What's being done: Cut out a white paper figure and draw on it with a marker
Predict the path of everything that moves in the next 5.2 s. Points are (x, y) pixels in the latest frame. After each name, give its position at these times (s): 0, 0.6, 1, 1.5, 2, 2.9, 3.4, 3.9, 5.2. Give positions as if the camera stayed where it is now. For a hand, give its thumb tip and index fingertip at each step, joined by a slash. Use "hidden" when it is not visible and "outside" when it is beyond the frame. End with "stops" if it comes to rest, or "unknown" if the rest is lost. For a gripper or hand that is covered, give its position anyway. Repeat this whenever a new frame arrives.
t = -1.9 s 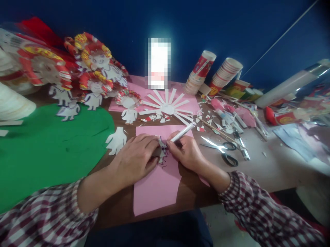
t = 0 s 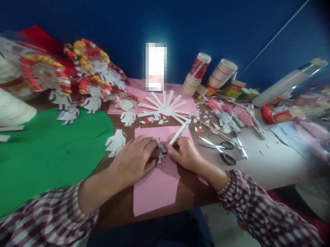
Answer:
white marker with purple tip: (178, 134) (178, 135) (178, 134) (178, 135) (177, 135) (177, 136) (177, 135) (178, 135) (200, 122)
right hand: (167, 147)/(168, 149) (168, 146)/(168, 148) (167, 145)/(167, 148) (167, 146)/(168, 148) (167, 147)/(168, 149) (167, 147)/(168, 149) (168, 147)/(168, 149) (168, 147)/(169, 149) (186, 123)/(185, 127)

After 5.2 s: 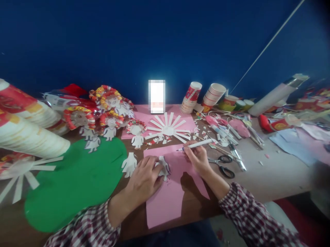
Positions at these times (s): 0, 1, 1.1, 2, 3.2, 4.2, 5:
white marker with purple tip: (196, 145) (217, 143) (215, 146) (192, 176) (188, 185) stops
right hand: (185, 146)/(185, 148) (204, 142)/(201, 148) unknown

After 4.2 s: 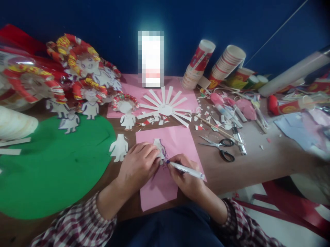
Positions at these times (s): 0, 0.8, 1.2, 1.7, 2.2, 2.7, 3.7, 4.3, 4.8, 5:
white marker with purple tip: (186, 169) (187, 169) (187, 169) (188, 169) (189, 169) (201, 162) (185, 157) (184, 154) stops
right hand: (170, 164)/(170, 164) (171, 163)/(172, 164) (172, 163)/(173, 164) (173, 162)/(173, 164) (174, 162)/(174, 164) (185, 157)/(186, 157) (171, 161)/(170, 161) (169, 159)/(170, 160) stops

